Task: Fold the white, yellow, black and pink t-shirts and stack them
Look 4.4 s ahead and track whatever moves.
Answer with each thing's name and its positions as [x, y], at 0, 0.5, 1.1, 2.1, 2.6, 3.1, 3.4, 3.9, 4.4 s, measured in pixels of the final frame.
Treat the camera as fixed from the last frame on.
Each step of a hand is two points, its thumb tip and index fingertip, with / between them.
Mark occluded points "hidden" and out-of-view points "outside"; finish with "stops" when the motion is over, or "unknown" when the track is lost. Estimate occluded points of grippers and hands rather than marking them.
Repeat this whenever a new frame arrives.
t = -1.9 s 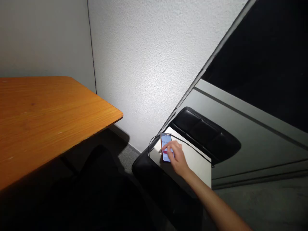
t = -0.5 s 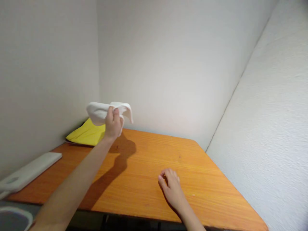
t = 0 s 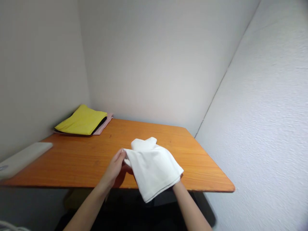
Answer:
white t-shirt: [153, 168] [139, 187] [144, 176] [163, 198] [159, 173] [157, 160] [152, 161] stops
left hand: [129, 151]/[129, 157] [122, 158]/[126, 165] [134, 172]/[135, 166] [86, 166]/[87, 163] unknown

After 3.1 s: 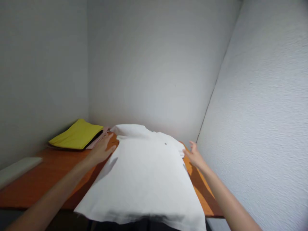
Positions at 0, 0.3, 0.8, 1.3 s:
left hand: [117, 143]/[115, 136] [115, 176]/[116, 169] [121, 154]/[114, 149] [119, 144]/[116, 143]
right hand: [184, 147]/[189, 141] [169, 180]/[170, 170] [168, 174]/[172, 165] [169, 157]/[175, 152]

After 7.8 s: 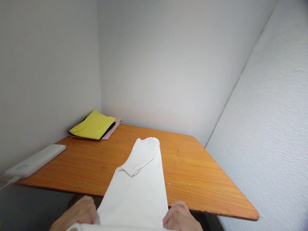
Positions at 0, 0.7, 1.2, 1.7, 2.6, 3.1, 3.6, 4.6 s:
white t-shirt: [139, 189] [154, 160] [238, 185] [296, 204] [220, 185] stops
yellow t-shirt: [93, 125] [93, 125] hidden hidden [93, 125] [96, 117] [145, 174] [133, 209]
right hand: [171, 225]/outside [150, 173]/[155, 159] [211, 185]/[207, 174] [233, 190]/[235, 184] unknown

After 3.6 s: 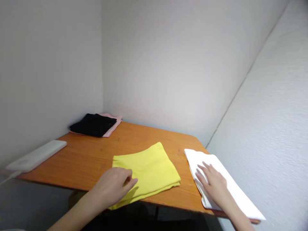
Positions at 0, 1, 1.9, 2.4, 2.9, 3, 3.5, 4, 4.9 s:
yellow t-shirt: [146, 172] [133, 205] [149, 207] [146, 213] [153, 172] [148, 166] [144, 157] stops
left hand: [137, 178]/[130, 185] [81, 181]/[83, 190] outside/[147, 203] [72, 198]/[68, 183] unknown
right hand: [198, 175]/[197, 169] [177, 168]/[173, 168] outside/[152, 220] [258, 228]/[256, 218] [244, 128]/[242, 113] [207, 110]/[207, 100] [162, 145]/[166, 141] [160, 142]/[166, 138] [154, 132]/[158, 129]

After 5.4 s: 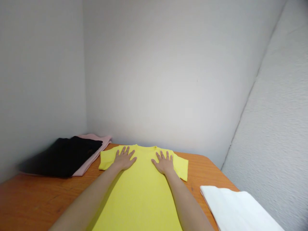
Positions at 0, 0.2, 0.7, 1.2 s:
left hand: [136, 157]/[134, 151] [136, 157]/[134, 151] [134, 175]/[134, 163] [121, 202]/[117, 183]

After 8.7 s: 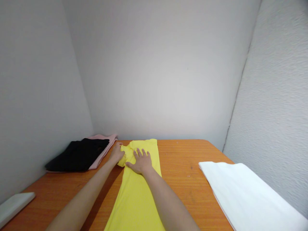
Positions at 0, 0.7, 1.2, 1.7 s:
yellow t-shirt: [136, 189] [136, 190] [137, 189] [137, 204]
left hand: [124, 151]/[124, 145] [136, 148]/[134, 150] [134, 148]/[136, 148] [136, 157]/[139, 150]

